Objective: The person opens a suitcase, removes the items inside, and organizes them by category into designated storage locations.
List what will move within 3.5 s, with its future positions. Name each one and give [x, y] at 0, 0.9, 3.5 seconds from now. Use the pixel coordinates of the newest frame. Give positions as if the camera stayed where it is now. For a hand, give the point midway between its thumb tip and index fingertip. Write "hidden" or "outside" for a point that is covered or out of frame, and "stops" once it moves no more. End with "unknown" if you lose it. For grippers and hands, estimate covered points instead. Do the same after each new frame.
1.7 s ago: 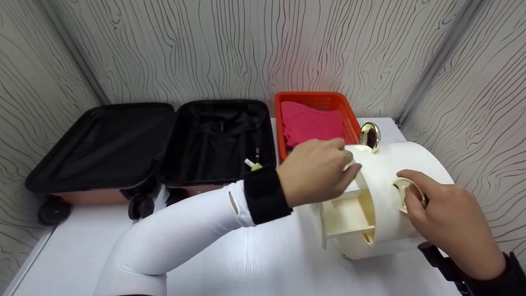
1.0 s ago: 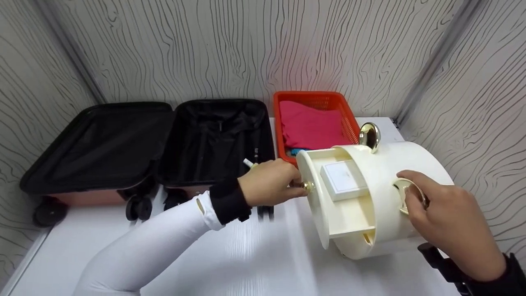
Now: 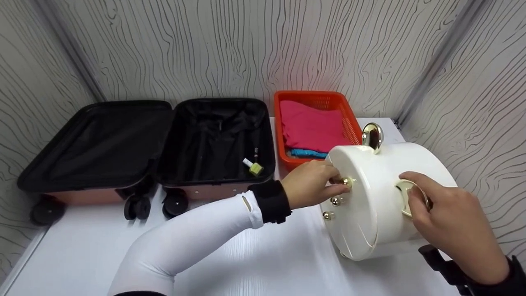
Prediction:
small yellow bottle with white cap: [254, 167] [254, 167] [251, 149]
left hand: [348, 199] [331, 213] [255, 144]

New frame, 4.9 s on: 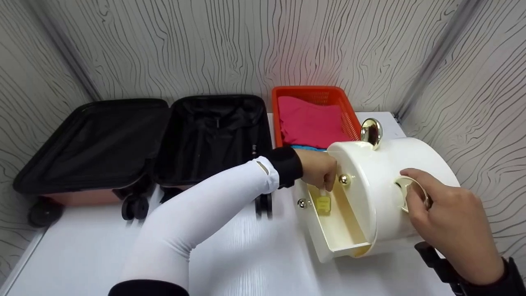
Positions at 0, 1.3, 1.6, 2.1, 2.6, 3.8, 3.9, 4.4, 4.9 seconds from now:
left hand: [330, 195] [303, 213] [309, 217] [338, 215] [342, 211] [317, 223] [310, 224] [300, 222] [267, 145]

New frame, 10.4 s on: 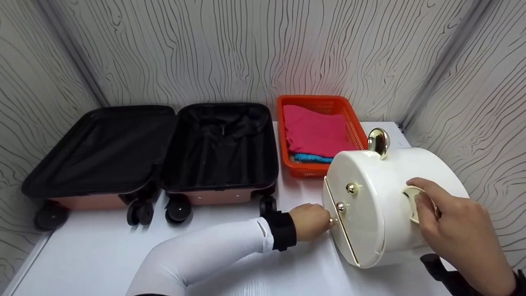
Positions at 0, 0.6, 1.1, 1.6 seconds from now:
cream round cosmetic organizer with drawers: [392, 206] [394, 206] [398, 210] [402, 211]
left hand: [332, 232] [337, 234] [327, 228] [311, 199]
right hand: [420, 198] [423, 198] [434, 201] [450, 202]

